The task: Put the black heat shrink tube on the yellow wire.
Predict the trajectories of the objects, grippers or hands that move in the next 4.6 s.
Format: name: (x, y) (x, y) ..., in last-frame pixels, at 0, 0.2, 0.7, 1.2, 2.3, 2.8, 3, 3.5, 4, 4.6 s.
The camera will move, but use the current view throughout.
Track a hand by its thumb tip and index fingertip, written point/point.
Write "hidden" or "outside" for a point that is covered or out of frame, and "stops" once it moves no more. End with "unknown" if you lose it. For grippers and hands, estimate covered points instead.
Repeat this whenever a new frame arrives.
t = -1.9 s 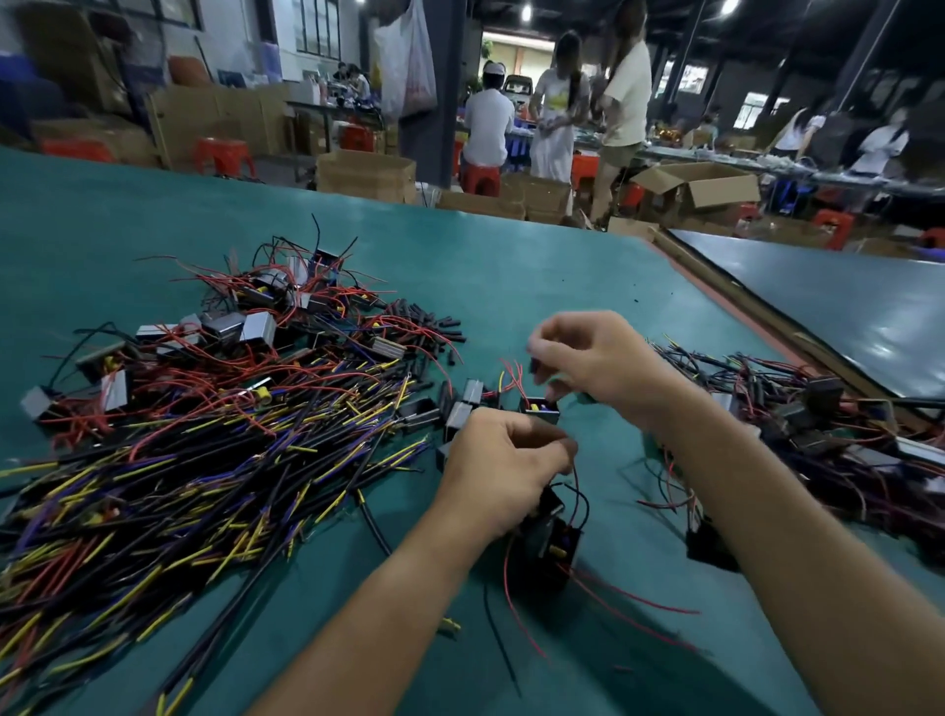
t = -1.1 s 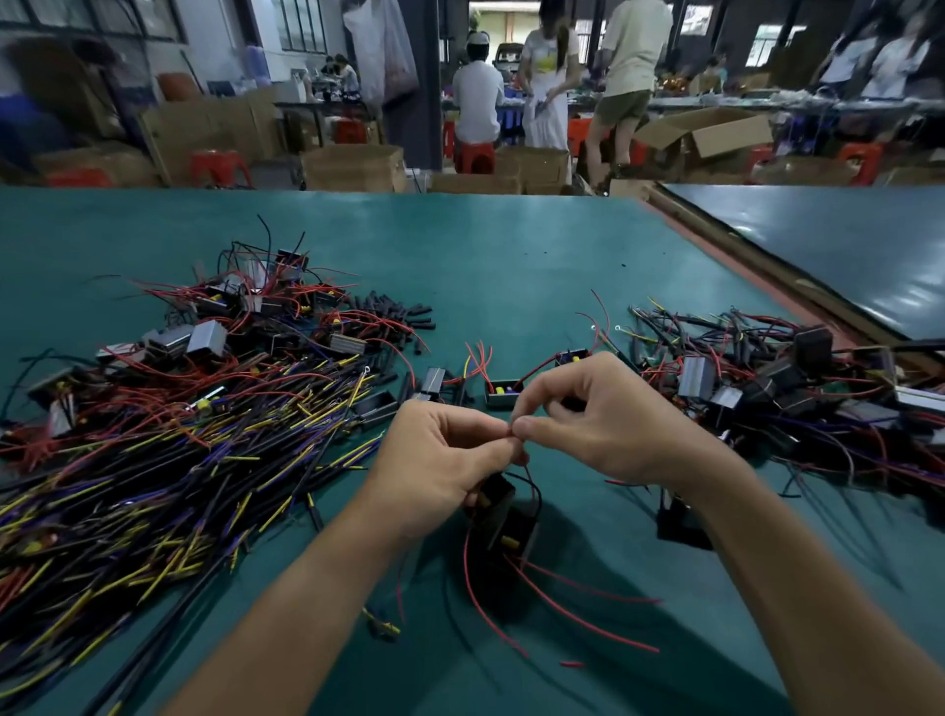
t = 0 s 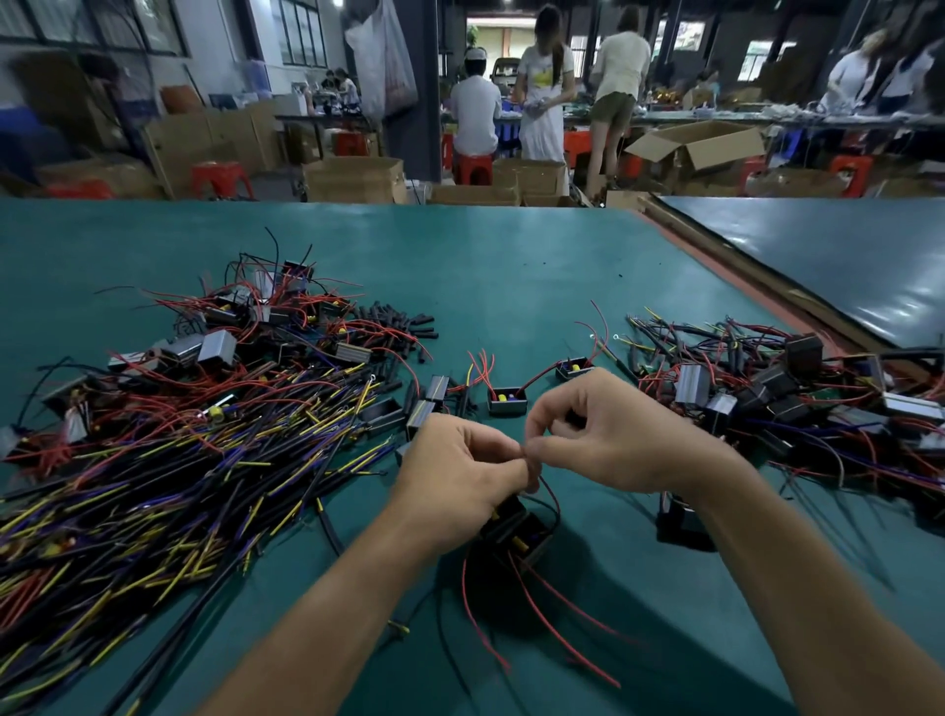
left hand: (541, 466)/(541, 482) (537, 460)/(535, 463) (543, 473)/(541, 481) (527, 439)/(532, 455) (527, 449)/(530, 448) (524, 453)/(532, 449) (523, 452)/(529, 448) (525, 457)/(535, 452) (521, 453)/(535, 450) (525, 460)/(544, 462)
right hand: (525, 448)/(536, 466) (525, 439)/(541, 452) (533, 453)/(552, 474) (542, 393)/(530, 425) (511, 392)/(514, 394) (514, 389)/(526, 392) (528, 384)/(535, 388) (525, 428)/(530, 441) (546, 405)/(537, 430) (526, 440)/(524, 444)

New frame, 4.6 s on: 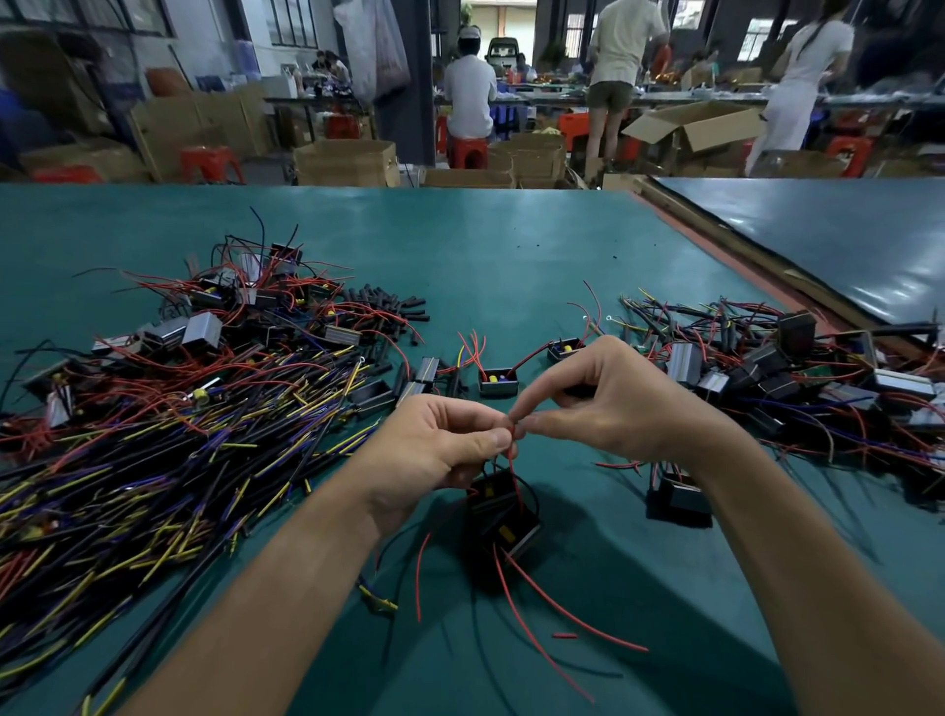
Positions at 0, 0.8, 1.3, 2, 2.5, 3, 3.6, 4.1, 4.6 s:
joined pair of black modules with red wires: (503, 512) (505, 517) (505, 525) (504, 509) (510, 508) (502, 504) (499, 493) stops
short black heat shrink tube: hidden hidden hidden hidden hidden hidden (539, 413) (523, 406) (513, 398)
left hand: (514, 439)/(531, 439) (515, 437)/(527, 438) (522, 434)/(528, 436) (506, 423)/(519, 430) (509, 431)/(517, 432) (518, 434)/(521, 431) (508, 416)/(504, 401) (503, 415)/(491, 392) (506, 418)/(488, 394)
right hand: (514, 418)/(512, 422) (528, 434)/(531, 435) (510, 421)/(531, 435) (505, 410)/(516, 417) (520, 399)/(534, 428) (524, 382)/(509, 380) (511, 391)/(512, 398) (512, 384)/(513, 389) (508, 376)/(507, 375)

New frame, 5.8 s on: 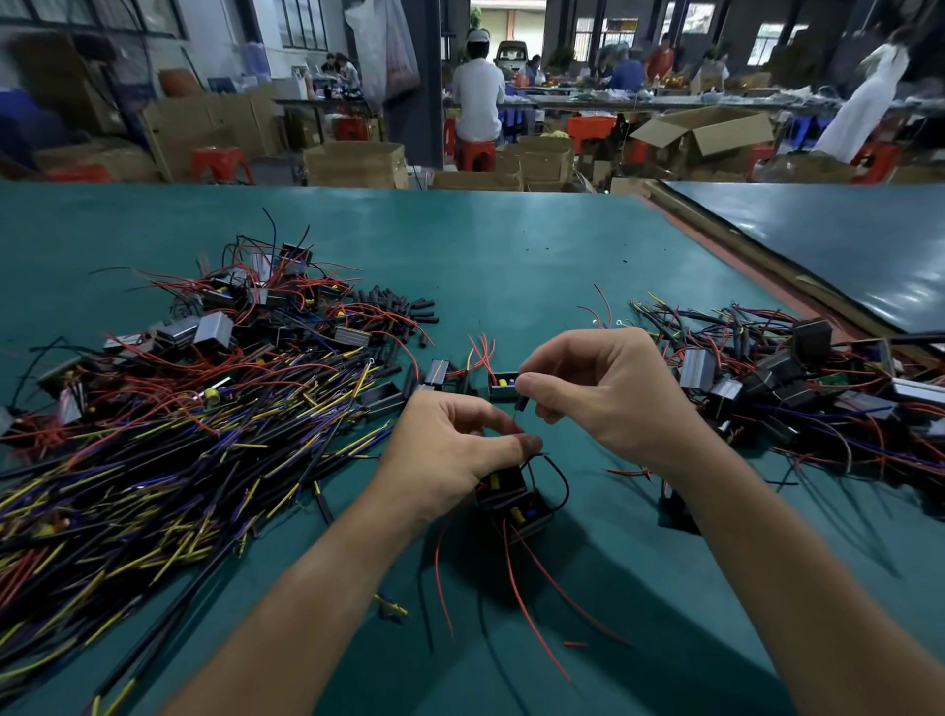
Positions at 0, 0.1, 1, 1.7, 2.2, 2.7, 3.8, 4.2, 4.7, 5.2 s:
short black heat shrink tube: (521, 402) (520, 404) (522, 410) (525, 424) (528, 429) (521, 429) (517, 438) (503, 441) (487, 440) (498, 462)
short black heat shrink tube: hidden hidden hidden hidden hidden hidden hidden hidden (524, 357) (540, 395)
left hand: (541, 443)/(523, 446) (543, 443)/(527, 447) (548, 441)/(547, 443) (544, 440)/(527, 454) (554, 468)/(532, 468) (542, 453)/(526, 451) (532, 449)/(520, 429) (531, 448)/(502, 441) (519, 434)/(484, 431) (533, 448)/(530, 435)
right hand: (516, 382)/(521, 384) (516, 384)/(521, 385) (515, 391)/(520, 393) (515, 408)/(522, 412) (516, 407)/(523, 415) (521, 405)/(525, 419) (441, 328)/(424, 327) (431, 338)/(411, 338) (529, 355)/(534, 367) (542, 373)/(541, 390)

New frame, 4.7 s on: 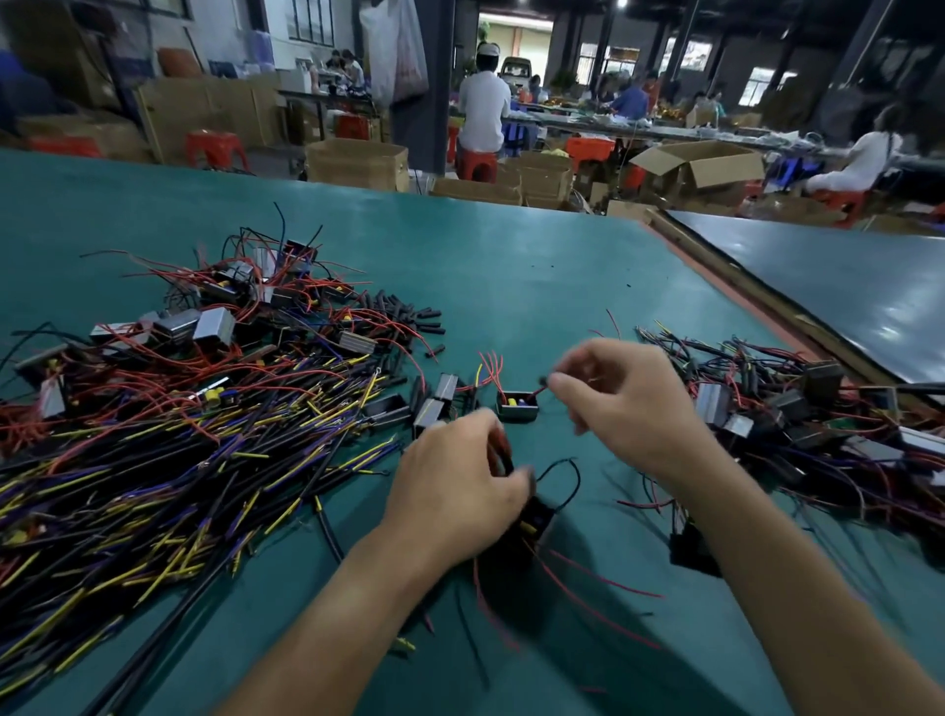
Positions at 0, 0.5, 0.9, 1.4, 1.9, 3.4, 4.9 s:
joined pair of black modules with red wires: (524, 520) (530, 529) (552, 556) (550, 564) (550, 564) (555, 552) (547, 554)
short black heat shrink tube: (502, 465) (514, 490) (526, 513) (524, 520) (524, 520) hidden hidden
short black heat shrink tube: (543, 381) (556, 420) (551, 428) (561, 431) (566, 436) (563, 498) (562, 461)
left hand: (533, 461)/(497, 454) (550, 477)/(548, 463) (559, 468)/(579, 459) (520, 374)/(565, 457) (540, 483)/(559, 480) (561, 522)/(570, 483) (574, 503)/(547, 492)
right hand: (548, 379)/(554, 392) (559, 398)/(557, 416) (556, 404)/(540, 402) (561, 409)/(552, 410) (562, 413)/(558, 414) (566, 489)/(554, 491) (556, 447)/(570, 435)

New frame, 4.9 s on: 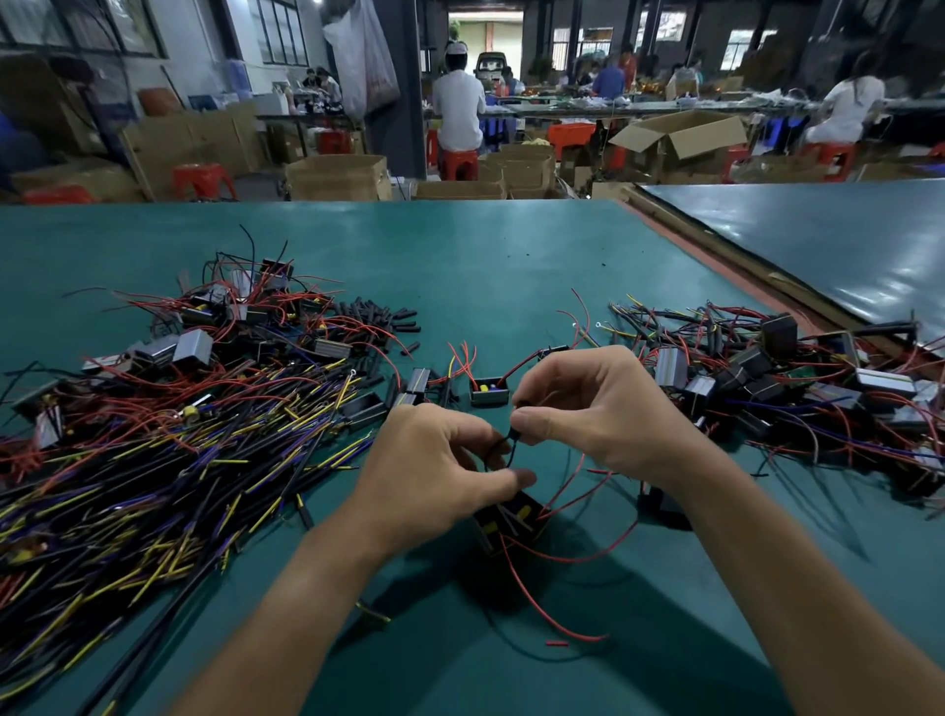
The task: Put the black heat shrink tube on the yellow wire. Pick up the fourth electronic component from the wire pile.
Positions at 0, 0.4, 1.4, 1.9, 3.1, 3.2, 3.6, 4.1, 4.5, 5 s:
short black heat shrink tube: (514, 434) (498, 440) (505, 444) (508, 446) (497, 448) (501, 448) (500, 451) (499, 453) (499, 447) (502, 455)
black cable with yellow and purple wires: hidden hidden hidden hidden hidden hidden hidden (344, 337) (550, 349) (555, 339)
left hand: (529, 472)/(507, 465) (510, 465)/(516, 440) (506, 469)/(503, 452) (520, 460)/(507, 461) (506, 459)/(492, 461) (510, 456)/(487, 466) unknown
right hand: (509, 421)/(519, 409) (500, 430)/(514, 424) (496, 448)/(505, 446) (515, 430)/(524, 432) (425, 343)/(418, 358) (340, 357)/(329, 374) (315, 453)/(327, 455) (336, 346)/(332, 313) (546, 344)/(526, 334) (554, 334)/(532, 324)

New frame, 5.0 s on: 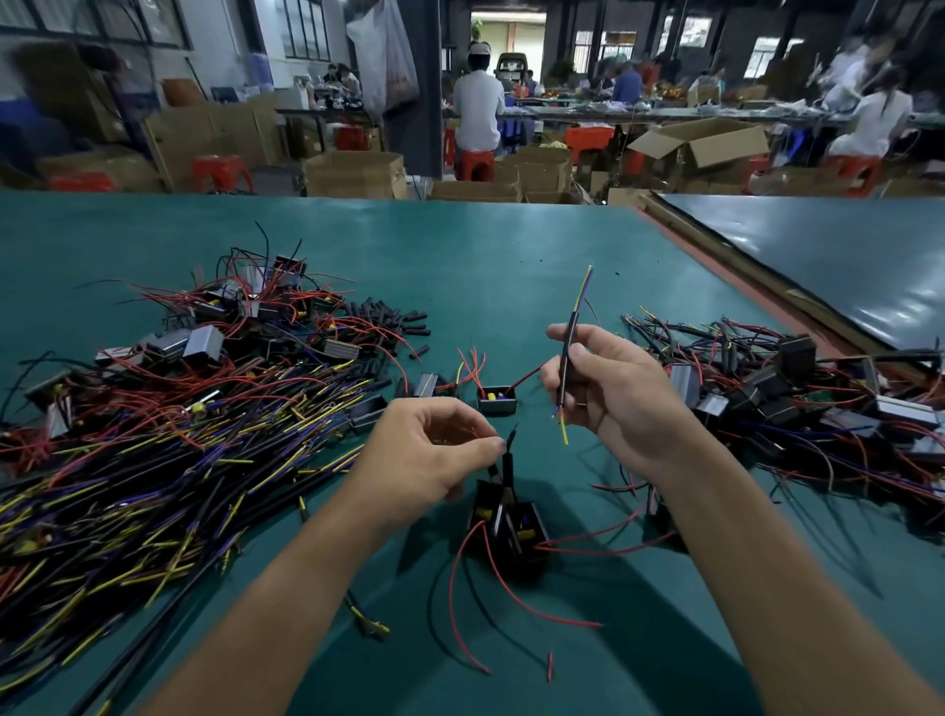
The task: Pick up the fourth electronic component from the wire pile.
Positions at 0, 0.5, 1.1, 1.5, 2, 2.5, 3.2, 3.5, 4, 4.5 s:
black cable with yellow and purple wires: (567, 351) (559, 354) (540, 350) (517, 352) (515, 341) (508, 339) (524, 337) (534, 344) (543, 346) (560, 348)
left hand: (502, 442)/(492, 449) (509, 456)/(503, 462) (472, 459)/(501, 434) (497, 431)/(502, 435) (486, 418)/(492, 425) (487, 411)/(488, 424) (482, 411)/(485, 407) (498, 437)/(498, 443) (502, 430)/(503, 440) (489, 418)/(495, 439)
right hand: (566, 346)/(544, 335) (545, 362)/(534, 330) (532, 365)/(520, 337) (509, 373)/(500, 355) (489, 415)/(492, 428) (495, 418)/(511, 425) (505, 410)/(507, 372) (507, 418)/(505, 400) (507, 422)/(505, 403) (502, 414)/(507, 396)

